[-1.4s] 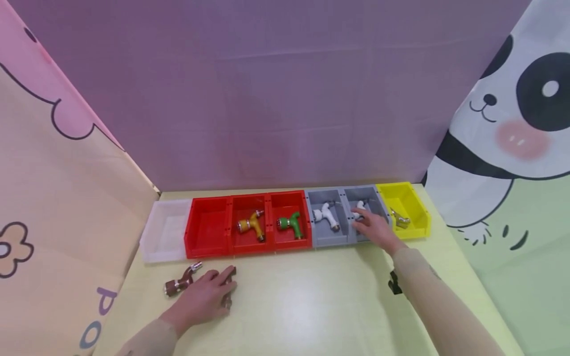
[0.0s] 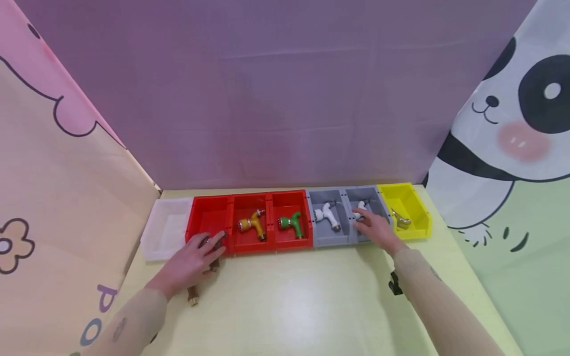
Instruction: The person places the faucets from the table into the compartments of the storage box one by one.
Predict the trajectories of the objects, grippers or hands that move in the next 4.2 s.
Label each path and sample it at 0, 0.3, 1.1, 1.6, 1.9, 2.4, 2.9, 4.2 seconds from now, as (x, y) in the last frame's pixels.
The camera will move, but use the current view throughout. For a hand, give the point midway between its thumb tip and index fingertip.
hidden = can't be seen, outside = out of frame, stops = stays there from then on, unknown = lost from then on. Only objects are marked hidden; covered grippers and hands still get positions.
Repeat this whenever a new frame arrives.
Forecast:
dark gray-brown faucet: (212, 253) (207, 247) (203, 238) (205, 232) (205, 231) (209, 228) (214, 226) (218, 222)
left hand: (223, 263) (219, 258) (215, 246) (215, 241) (215, 240) (219, 237) (223, 237) (202, 293)

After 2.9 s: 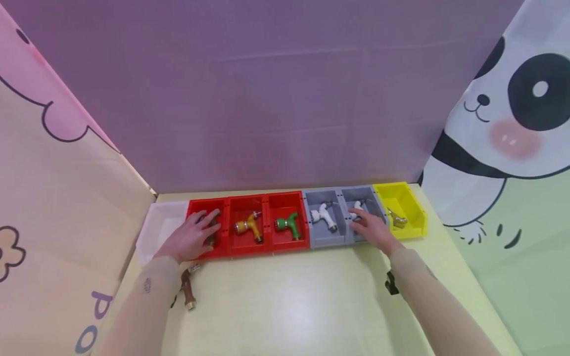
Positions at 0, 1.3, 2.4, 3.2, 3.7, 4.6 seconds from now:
reddish-brown faucet with chrome lever: (185, 284) (186, 284) (179, 268) (170, 244) (164, 233) (162, 228)
left hand: (220, 239) (199, 296) (187, 283) (178, 257) (174, 248) (171, 242)

